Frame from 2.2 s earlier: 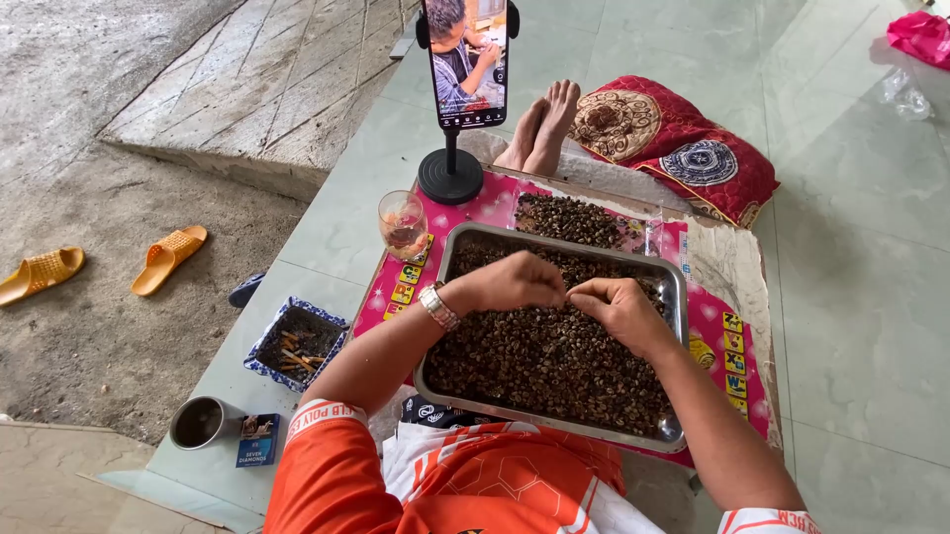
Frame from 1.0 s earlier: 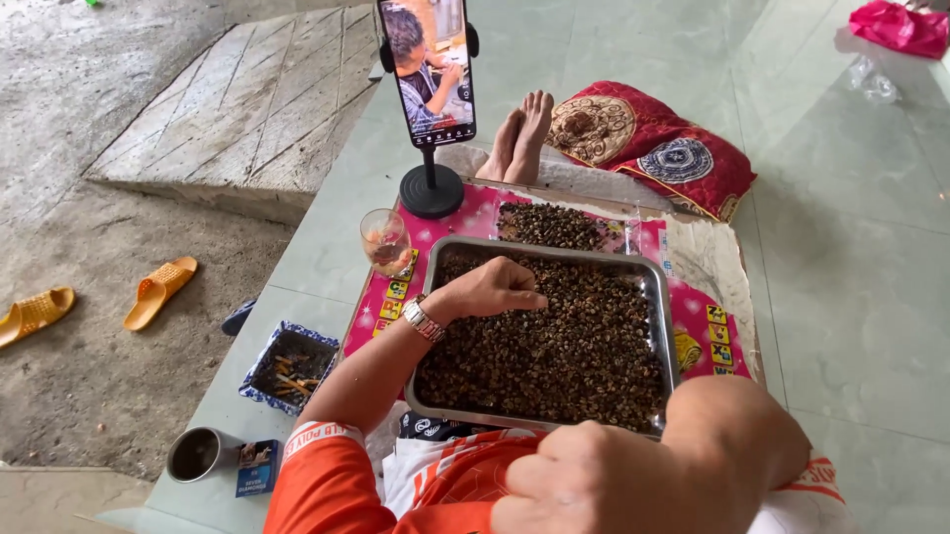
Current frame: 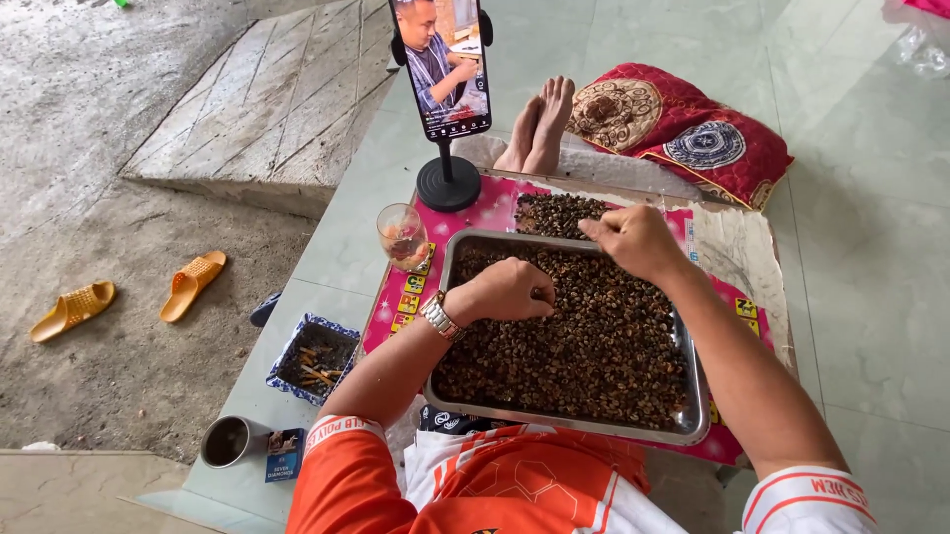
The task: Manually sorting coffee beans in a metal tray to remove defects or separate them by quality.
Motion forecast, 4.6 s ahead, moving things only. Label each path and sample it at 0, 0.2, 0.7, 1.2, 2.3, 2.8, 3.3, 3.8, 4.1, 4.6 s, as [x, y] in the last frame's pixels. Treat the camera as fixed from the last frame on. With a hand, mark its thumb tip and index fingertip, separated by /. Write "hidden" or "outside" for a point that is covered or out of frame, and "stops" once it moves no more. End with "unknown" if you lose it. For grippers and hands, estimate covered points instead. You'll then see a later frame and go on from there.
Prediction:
left hand: [551, 307]/[549, 302] [539, 321]/[541, 312] [551, 309]/[549, 311] [621, 195]/[590, 206] [548, 340]/[547, 334] [556, 324]/[558, 324] [552, 295]/[556, 288] [557, 316]/[557, 312] [542, 331]/[550, 322] [540, 330]/[535, 326]
right hand: [585, 221]/[612, 254] [585, 200]/[600, 234] [577, 279]/[579, 260] [569, 330]/[574, 307] [570, 345]/[569, 333] [571, 338]/[573, 321] [577, 302]/[580, 289] [573, 315]/[571, 313] [571, 314]/[577, 314] [566, 336]/[565, 332]

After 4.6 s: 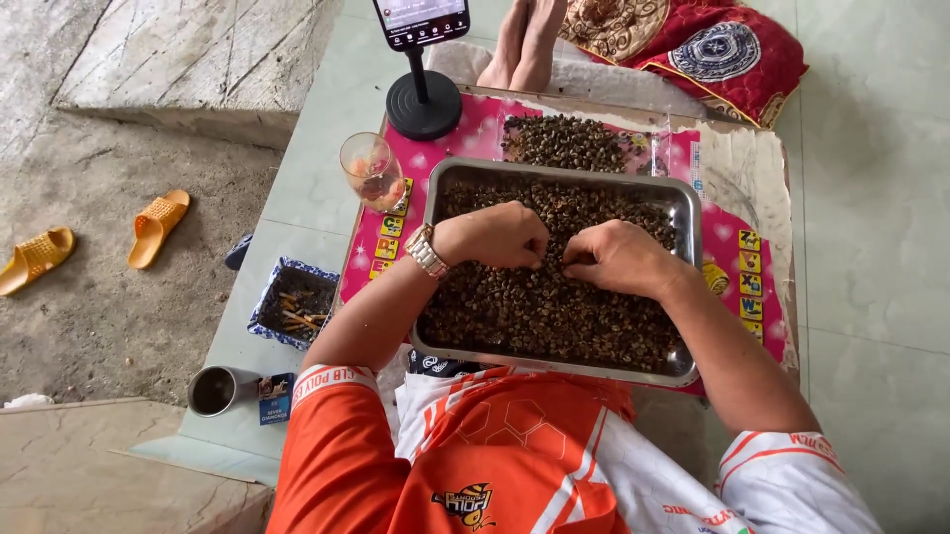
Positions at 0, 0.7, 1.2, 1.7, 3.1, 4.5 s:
left hand: [539, 266]/[534, 262] [531, 287]/[539, 266] [537, 234]/[538, 247] [536, 262]/[542, 247] [544, 266]/[527, 254] [593, 125]/[584, 145]
right hand: [567, 272]/[566, 268] [570, 255]/[569, 252] [563, 257]/[568, 263] [562, 259]/[562, 247] [556, 271]/[559, 256] [625, 125]/[611, 110]

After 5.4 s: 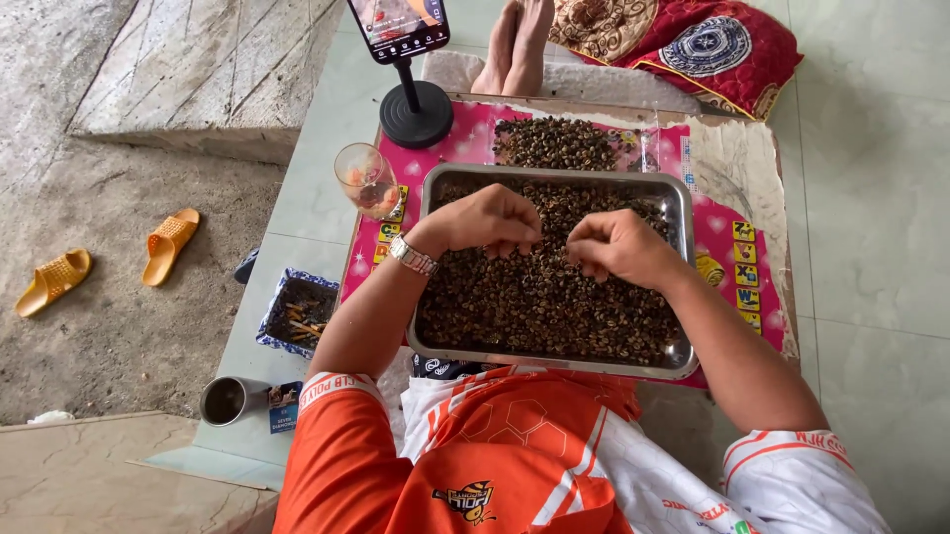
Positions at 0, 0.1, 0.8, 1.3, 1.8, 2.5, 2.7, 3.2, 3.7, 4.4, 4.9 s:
small handful of coffee beans: [537, 237] [523, 232] hidden hidden hidden [539, 216] [543, 191] hidden hidden hidden hidden
small handful of coffee beans: [573, 248] [584, 236] hidden hidden [569, 248] [589, 230] [633, 187] hidden hidden hidden hidden
left hand: [528, 237]/[535, 241] [518, 218]/[529, 223] [537, 257]/[534, 253] [533, 270]/[521, 266] [536, 283]/[542, 269] [539, 212]/[522, 230] [545, 185]/[530, 213] [576, 133]/[566, 152] [525, 281]/[535, 272] [531, 254]/[538, 253] [530, 276]/[528, 276]
right hand: [569, 251]/[571, 254] [588, 231]/[578, 230] [562, 255]/[565, 266] [563, 287]/[568, 275] [573, 244]/[580, 259] [590, 225]/[588, 236] [643, 157]/[630, 175] [592, 146]/[589, 124] [569, 280]/[578, 270] [567, 248]/[570, 250] [566, 288]/[568, 284]

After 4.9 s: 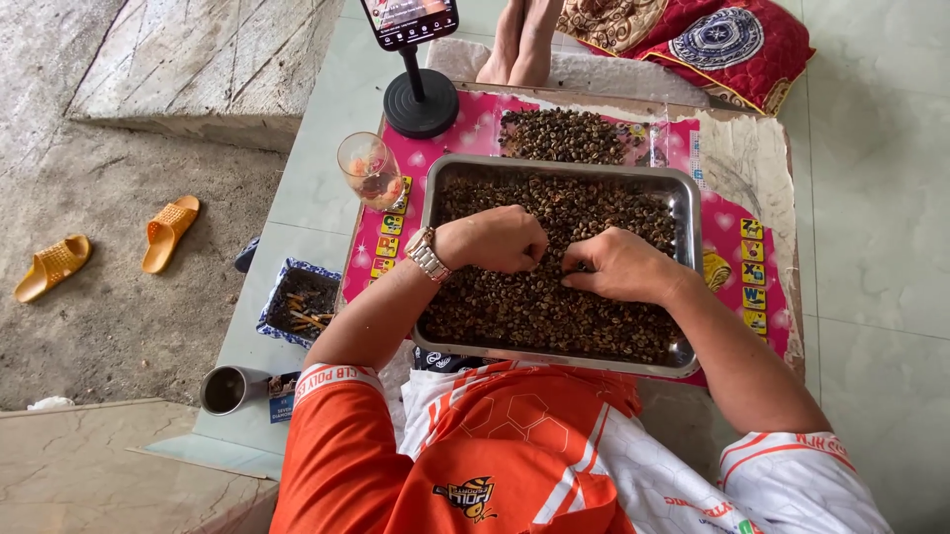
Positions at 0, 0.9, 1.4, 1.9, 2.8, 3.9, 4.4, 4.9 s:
small handful of coffee beans: hidden hidden [579, 235] hidden hidden hidden [588, 222] [590, 220]
left hand: [531, 266]/[529, 267] [539, 262]/[527, 264] [544, 238]/[544, 233] [529, 279]/[521, 273] [530, 254]/[541, 235] [540, 271]/[542, 261] [547, 263]/[555, 246] [547, 259]/[543, 256]
right hand: [568, 280]/[570, 276] [569, 274]/[571, 274] [583, 232]/[580, 238] [567, 270]/[574, 268] [562, 258]/[567, 236] [564, 278]/[563, 266] [591, 217]/[601, 237] [567, 275]/[571, 268]

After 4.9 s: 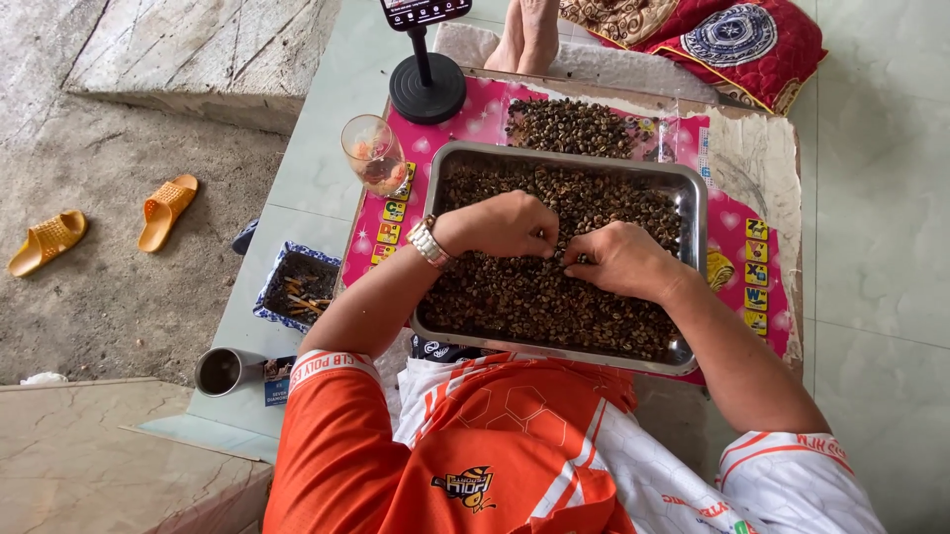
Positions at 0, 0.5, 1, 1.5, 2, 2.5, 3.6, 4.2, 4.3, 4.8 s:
small handful of coffee beans: [596, 217] [598, 214] hidden hidden hidden [617, 230] hidden [585, 243] [593, 238] hidden
left hand: [551, 255]/[546, 251] [541, 215]/[542, 221] [534, 275]/[540, 262] [532, 241]/[535, 244] [535, 268]/[535, 260] [555, 214]/[536, 226] [532, 274]/[531, 271] [548, 236]/[544, 245] [549, 254]/[554, 247] [540, 259]/[529, 257]
right hand: [570, 271]/[574, 265] [599, 204]/[607, 229] [563, 263]/[570, 244] [569, 272]/[574, 267] [567, 265]/[570, 262] [609, 215]/[597, 218] [562, 289]/[569, 276] [590, 248]/[589, 256] [600, 242]/[593, 248] [563, 261]/[568, 251]

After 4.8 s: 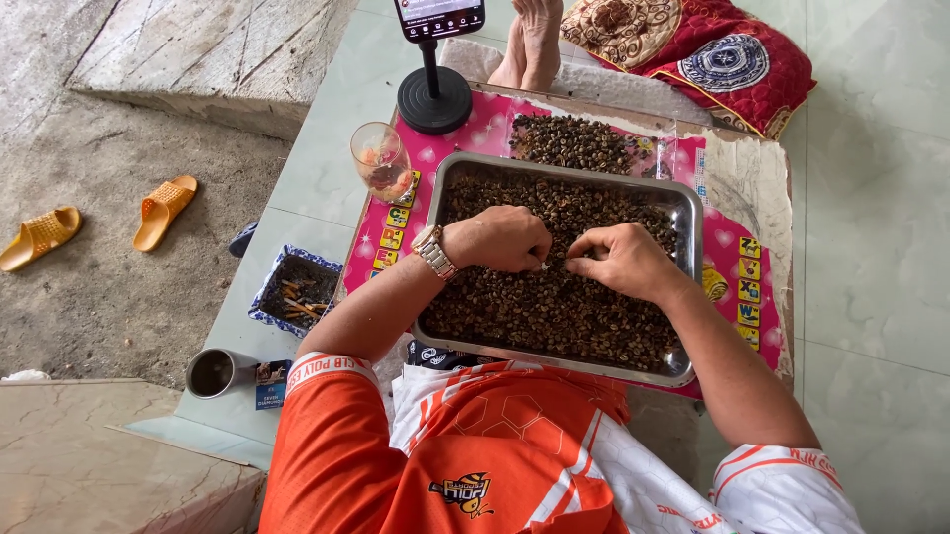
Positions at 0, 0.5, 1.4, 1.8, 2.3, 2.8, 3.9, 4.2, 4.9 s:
left hand: [541, 266]/[531, 264] [534, 275]/[526, 273] [591, 77]/[573, 124] [585, 150]/[583, 156] [565, 219]/[545, 233] [539, 270]/[544, 261] [534, 254]/[542, 250] [540, 269]/[540, 252] [534, 257]/[528, 255]
right hand: [565, 269]/[570, 260] [567, 278]/[566, 266] [652, 85]/[609, 135] [606, 150]/[606, 145] [578, 262]/[586, 238] [567, 282]/[573, 271] [583, 246]/[585, 253] [569, 274]/[573, 252] [570, 267]/[580, 267]

